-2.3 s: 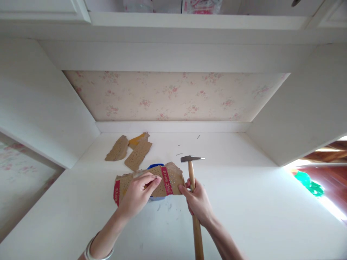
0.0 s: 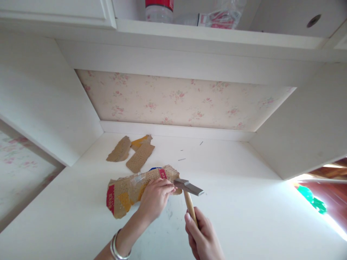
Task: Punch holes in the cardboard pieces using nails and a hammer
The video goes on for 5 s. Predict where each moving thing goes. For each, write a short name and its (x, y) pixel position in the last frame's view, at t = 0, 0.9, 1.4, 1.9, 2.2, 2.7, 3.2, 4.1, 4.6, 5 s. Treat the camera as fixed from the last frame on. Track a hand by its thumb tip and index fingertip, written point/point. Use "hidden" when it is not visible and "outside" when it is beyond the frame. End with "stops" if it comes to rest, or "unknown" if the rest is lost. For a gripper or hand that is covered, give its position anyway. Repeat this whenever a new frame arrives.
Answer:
wooden-handled hammer: (191, 211) (194, 200) (191, 196) (194, 196) (194, 201) (187, 206) (186, 207) (187, 206) (187, 207) (188, 209)
small metal nail: (175, 188) (171, 182) (171, 181) (172, 183) stops
left hand: (174, 189)/(177, 193) (173, 183)/(174, 186) (173, 182)/(173, 186) (172, 184)/(174, 189) (172, 184)/(173, 189) (171, 184)/(171, 192) (170, 184)/(171, 192) (171, 185)/(172, 192) (171, 188)/(175, 189) (172, 188)/(173, 191)
right hand: (186, 212)/(193, 228) (183, 191)/(187, 197) (180, 187)/(186, 192) (186, 185)/(190, 195) (189, 197)/(191, 212) (181, 202)/(185, 219) (180, 202)/(185, 219) (180, 204)/(186, 221) (182, 204)/(187, 222) (182, 209)/(189, 226)

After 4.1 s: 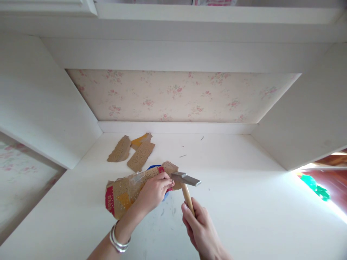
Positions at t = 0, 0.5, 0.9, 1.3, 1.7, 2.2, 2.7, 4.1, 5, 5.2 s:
wooden-handled hammer: (189, 204) (190, 205) (191, 207) (192, 206) (191, 205) (187, 202) (186, 204) (215, 208) (212, 216) (206, 215)
small metal nail: (183, 155) (183, 155) (183, 155) (183, 155) (183, 155) (183, 155) (183, 155) (186, 155) (159, 184) (162, 183)
left hand: (172, 184)/(174, 190) (173, 187)/(177, 187) (173, 187)/(175, 190) (174, 188)/(173, 192) (175, 192)/(176, 183) (174, 193)/(173, 169) (174, 193)/(173, 170) (185, 158)/(184, 155) (158, 187)/(161, 189) (162, 186)/(163, 187)
right hand: (182, 203)/(189, 219) (184, 203)/(190, 220) (185, 208)/(193, 225) (184, 208)/(193, 224) (185, 208)/(194, 225) (181, 205)/(191, 221) (180, 207)/(191, 221) (212, 212)/(211, 225) (205, 216)/(208, 226) (199, 216)/(201, 228)

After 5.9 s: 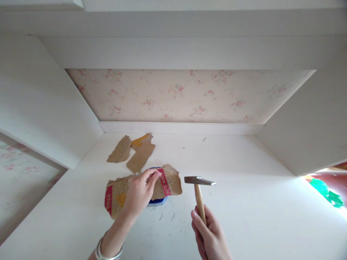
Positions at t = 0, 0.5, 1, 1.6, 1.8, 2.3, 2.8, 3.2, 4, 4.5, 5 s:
wooden-handled hammer: (200, 205) (198, 196) (190, 190) (191, 189) (193, 187) (191, 187) (189, 186) (188, 187) (177, 189) stops
left hand: (159, 174)/(159, 175) (160, 167)/(161, 168) (164, 168)/(165, 169) (164, 168)/(166, 169) (164, 168)/(166, 169) (163, 169)/(166, 170) (163, 169)/(166, 170) (164, 169)/(166, 171) (165, 169)/(167, 176) stops
right hand: (193, 208)/(196, 220) (189, 194)/(193, 206) (179, 184)/(181, 187) (182, 180)/(188, 192) (185, 178)/(192, 191) (183, 180)/(189, 194) (182, 182)/(187, 195) (181, 182)/(186, 196) (170, 189)/(177, 201) (171, 187)/(176, 199) (170, 190)/(175, 202)

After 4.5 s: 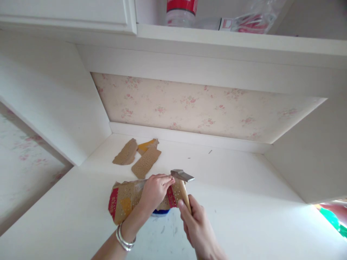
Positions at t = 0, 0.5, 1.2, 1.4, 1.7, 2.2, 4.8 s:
left hand: (173, 180)/(175, 184) (174, 181)/(175, 187) (174, 182)/(175, 187) (174, 182)/(175, 187) (173, 183)/(175, 182) (176, 187)/(173, 180) (209, 154)/(207, 153)

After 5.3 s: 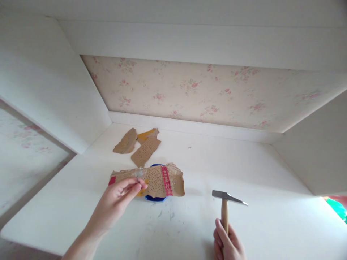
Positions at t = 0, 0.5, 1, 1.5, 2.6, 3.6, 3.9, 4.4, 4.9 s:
wooden-handled hammer: (224, 219) (206, 210) (192, 205) (193, 200) (193, 202) (187, 206) (186, 206) (184, 208) (183, 210)
small metal nail: (142, 183) (97, 196) (123, 199) (155, 193) (165, 184) (163, 184) (164, 185) stops
left hand: (140, 184)/(143, 186) (105, 200)/(109, 198) (129, 202)/(133, 203) (161, 193)/(164, 196) (167, 185)/(168, 190) stops
right hand: (216, 217)/(220, 235) (196, 212)/(200, 224) (179, 197)/(180, 203) (182, 190)/(188, 199) (184, 189)/(189, 200) (180, 207)/(185, 224) (180, 207)/(184, 223) (177, 211)/(183, 227) (176, 212)/(183, 229)

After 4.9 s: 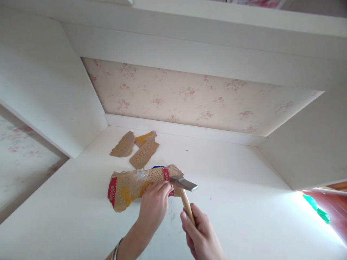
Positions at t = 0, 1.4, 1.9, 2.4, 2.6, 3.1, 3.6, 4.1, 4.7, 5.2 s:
wooden-handled hammer: (188, 208) (189, 212) (191, 213) (188, 212) (192, 209) (190, 211) (193, 204) (187, 208) (195, 206) (208, 204)
left hand: (169, 188)/(172, 191) (170, 190)/(173, 192) (173, 196)/(174, 187) (173, 196)/(172, 187) (172, 196)/(173, 186) (171, 196)/(172, 187) (171, 196)/(172, 186) (170, 195)/(172, 187) (170, 196)/(170, 182) (169, 196)/(172, 188)
right hand: (181, 210)/(188, 226) (184, 214)/(189, 231) (184, 216)/(190, 233) (184, 215)/(191, 233) (186, 214)/(192, 231) (185, 213)/(195, 231) (186, 210)/(197, 228) (181, 214)/(194, 231) (188, 209)/(197, 227) (203, 208)/(209, 225)

